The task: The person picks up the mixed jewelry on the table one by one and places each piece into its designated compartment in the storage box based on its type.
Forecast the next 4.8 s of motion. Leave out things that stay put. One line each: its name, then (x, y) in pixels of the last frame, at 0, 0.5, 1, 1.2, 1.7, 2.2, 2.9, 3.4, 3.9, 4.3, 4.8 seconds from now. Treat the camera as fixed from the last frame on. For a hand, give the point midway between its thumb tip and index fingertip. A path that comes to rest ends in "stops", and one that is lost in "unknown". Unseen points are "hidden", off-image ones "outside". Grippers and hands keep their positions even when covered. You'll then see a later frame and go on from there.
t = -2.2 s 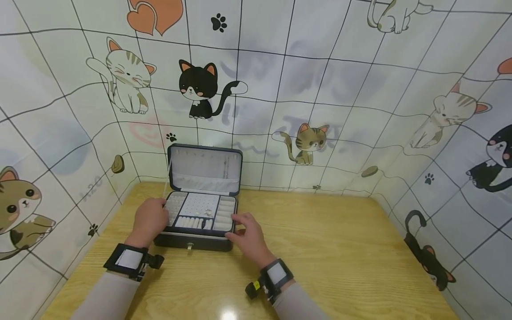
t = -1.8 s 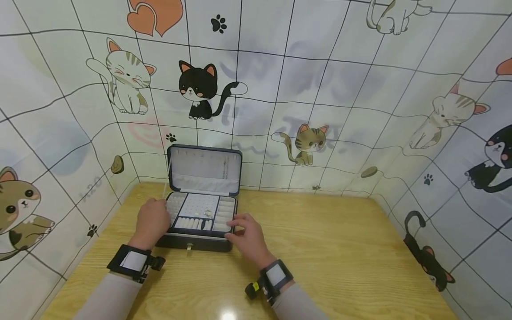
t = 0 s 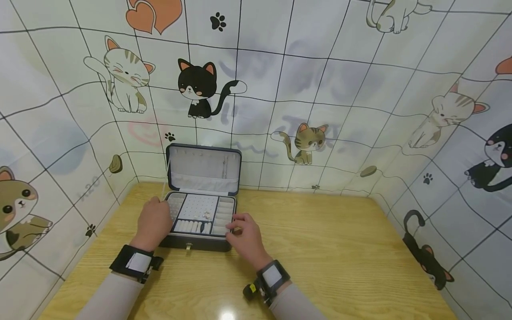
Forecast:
navy jewelry box with hinged lid: (199, 198) (199, 198) (199, 198) (199, 198) (199, 198) (199, 198) (199, 198) (198, 200) (195, 206) (194, 212) (193, 214)
left hand: (167, 215) (167, 214) (167, 213) (167, 213) (168, 212) (166, 183) (169, 187) (167, 182) (168, 180) (166, 183) (167, 188)
right hand: (229, 231) (228, 230) (229, 231) (229, 231) (235, 216) (244, 194) (239, 193) (240, 190) (240, 190) (240, 190) (239, 195)

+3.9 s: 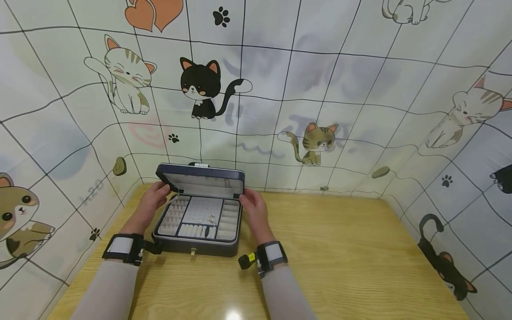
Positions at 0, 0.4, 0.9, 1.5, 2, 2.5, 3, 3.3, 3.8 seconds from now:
navy jewelry box with hinged lid: (199, 210) (198, 216) (197, 218) (197, 220) (196, 221) (196, 220) (198, 218) stops
left hand: (171, 182) (169, 186) (171, 191) (169, 198) (169, 204) (170, 206) (170, 207) stops
right hand: (246, 193) (246, 193) (245, 198) (242, 204) (240, 210) stops

